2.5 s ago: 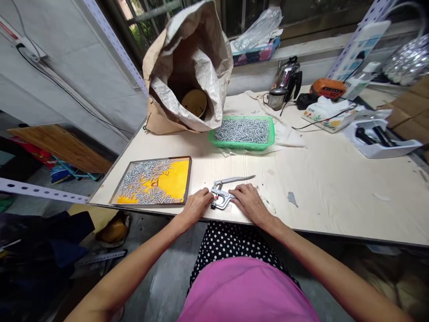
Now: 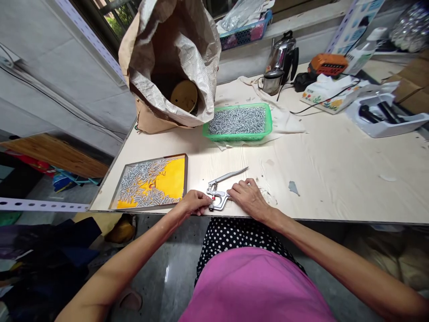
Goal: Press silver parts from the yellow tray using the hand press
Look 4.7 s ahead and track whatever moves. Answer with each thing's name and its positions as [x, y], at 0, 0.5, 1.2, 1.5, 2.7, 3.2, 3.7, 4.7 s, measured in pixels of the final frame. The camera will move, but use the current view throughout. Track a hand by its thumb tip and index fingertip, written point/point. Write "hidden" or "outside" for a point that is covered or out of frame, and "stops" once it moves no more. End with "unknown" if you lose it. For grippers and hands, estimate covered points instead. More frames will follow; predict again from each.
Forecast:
silver hand press pliers: [223, 195] [223, 196] [223, 197] [223, 198] [238, 188] [237, 187] [223, 193] [220, 193]
small silver metal part: [212, 201] [213, 203] [213, 206] [213, 207] hidden hidden hidden [224, 116]
left hand: [218, 200]/[209, 206] [219, 203]/[211, 207] [222, 208]/[210, 210] [222, 208]/[211, 210] [237, 197]/[237, 180] [240, 188]/[237, 187] [253, 219]/[250, 196] [200, 179]/[204, 174]
right hand: [228, 195]/[231, 195] [229, 196]/[231, 196] [233, 201]/[227, 171] [237, 203]/[228, 176] [246, 197]/[244, 184] [242, 188]/[244, 190] [243, 170]/[243, 169] [223, 117]/[222, 117]

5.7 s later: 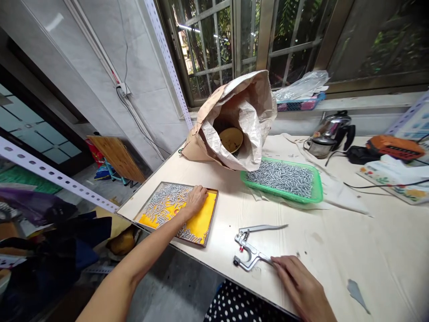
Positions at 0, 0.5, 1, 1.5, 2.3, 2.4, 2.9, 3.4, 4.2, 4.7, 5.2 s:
small silver metal part: hidden hidden hidden hidden [198, 197] [201, 201] [195, 209] [195, 217] [227, 246] [243, 252] [243, 252]
left hand: [206, 194]/[206, 194] [200, 195]/[205, 194] [186, 196]/[191, 194] [190, 200]/[191, 202] [197, 199]/[198, 200] [202, 202]/[202, 203] [198, 207]/[195, 208] [202, 222]/[196, 221] [231, 251]/[227, 247] [247, 253]/[240, 254] [250, 257]/[240, 256]
right hand: [278, 267]/[271, 262] [278, 268]/[272, 262] [280, 271]/[275, 262] [279, 273]/[274, 262] [278, 267]/[270, 261] [277, 267]/[269, 261] [257, 247]/[250, 241] [198, 214]/[197, 217] [265, 251]/[258, 242] [276, 263]/[274, 265] [280, 263]/[277, 269]

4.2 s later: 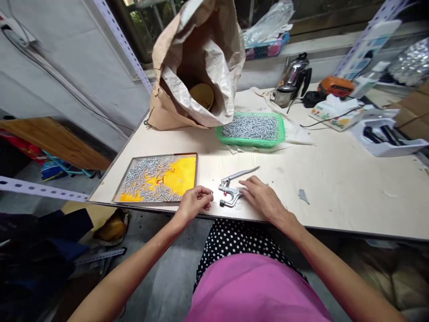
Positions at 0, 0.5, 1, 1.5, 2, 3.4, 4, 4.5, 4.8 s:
silver hand press pliers: [235, 191] [237, 190] [239, 190] [238, 192] [238, 194] [255, 188] [239, 189] [237, 187] [235, 189]
small silver metal part: [212, 194] [226, 195] [226, 196] [226, 197] [226, 200] hidden hidden hidden hidden
left hand: [215, 196]/[212, 195] [229, 195]/[224, 198] [232, 197]/[224, 199] [234, 200]/[223, 201] [235, 203]/[224, 203] [252, 197]/[248, 191] [261, 213]/[259, 195] [267, 221]/[263, 201] [267, 217]/[263, 203]
right hand: [242, 188]/[237, 184] [252, 195]/[251, 197] [254, 194]/[253, 199] [256, 195]/[253, 200] [250, 201]/[243, 172] [258, 197]/[259, 193] [259, 178]/[258, 171] [231, 196]/[230, 196] [225, 197]/[226, 195]

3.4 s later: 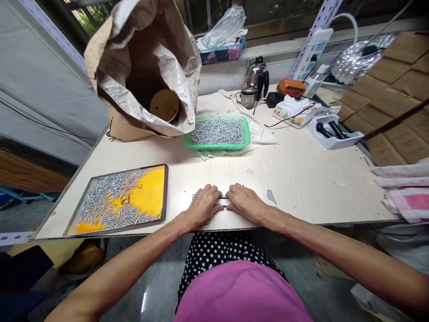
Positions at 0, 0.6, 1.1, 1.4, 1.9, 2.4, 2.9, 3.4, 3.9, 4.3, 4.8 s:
silver hand press pliers: [223, 199] [207, 201] [203, 201] [201, 204] [201, 204] [201, 204] [206, 204] [209, 202] stops
left hand: [223, 207]/[220, 200] [232, 222]/[229, 203] [237, 231]/[234, 210] [237, 227]/[234, 211] [146, 207]/[153, 201] [145, 198]/[151, 200] [193, 205]/[192, 207] [200, 205]/[192, 215] [200, 208]/[193, 211] [201, 209]/[192, 212] [204, 210]/[193, 212]
right hand: [228, 206]/[229, 201] [229, 186]/[227, 178] [201, 209]/[201, 209] [196, 210]/[198, 207] [195, 214]/[196, 215] [191, 154]/[189, 156] [220, 204]/[218, 200] [221, 204]/[222, 205] stops

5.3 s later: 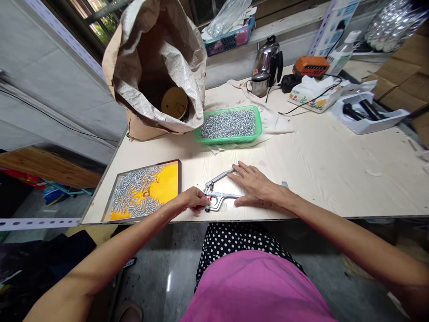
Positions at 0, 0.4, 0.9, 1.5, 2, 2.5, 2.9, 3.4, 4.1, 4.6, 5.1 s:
silver hand press pliers: [221, 196] [221, 196] [226, 192] [234, 192] [221, 199] [210, 201] [210, 201] [216, 199] [219, 198] [221, 200] [220, 202]
small silver metal part: [208, 203] [208, 204] hidden hidden hidden hidden [216, 126] hidden hidden hidden hidden
small silver metal part: hidden hidden hidden hidden hidden hidden hidden [154, 179] [208, 203] [210, 206] [210, 210]
left hand: [217, 205]/[205, 206] [218, 205]/[204, 207] [228, 202]/[227, 188] [236, 195]/[232, 192] [240, 233]/[243, 222] [151, 196]/[154, 196] [151, 183]/[153, 186] [153, 181]/[156, 183] [208, 203]/[207, 206] [215, 206]/[207, 209] [217, 210]/[208, 213]
right hand: [236, 204]/[229, 174] [236, 200]/[233, 178] [236, 197]/[236, 187] [238, 195]/[241, 192] [235, 192]/[227, 180] [206, 205]/[206, 210] [216, 135]/[215, 127] [230, 201]/[229, 201] [237, 197]/[235, 203] [235, 197]/[233, 200] [234, 203]/[228, 178]

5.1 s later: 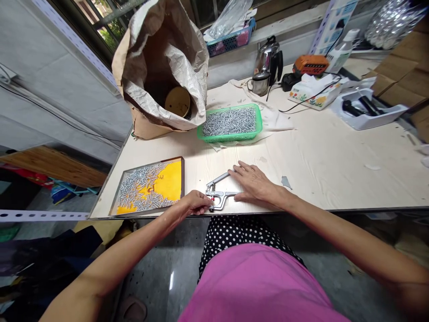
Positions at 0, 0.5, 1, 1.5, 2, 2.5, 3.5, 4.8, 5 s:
silver hand press pliers: [222, 195] [223, 195] [231, 187] [232, 184] [220, 190] [215, 191] [215, 191] [218, 193] [218, 193]
small silver metal part: hidden hidden hidden hidden hidden hidden [159, 168] [207, 199] [207, 200]
left hand: [219, 203]/[210, 206] [214, 202]/[207, 209] [234, 197]/[233, 183] [233, 188]/[230, 187] [243, 208]/[243, 192] [247, 233]/[246, 224] [159, 171]/[162, 172] [211, 200]/[204, 205] [213, 200]/[204, 204]
right hand: [235, 197]/[229, 173] [235, 194]/[236, 183] [237, 197]/[235, 186] [236, 186]/[238, 186] [240, 171]/[239, 171] [207, 200]/[211, 202] [223, 187]/[221, 186] [231, 191]/[231, 194] [230, 194]/[231, 194]

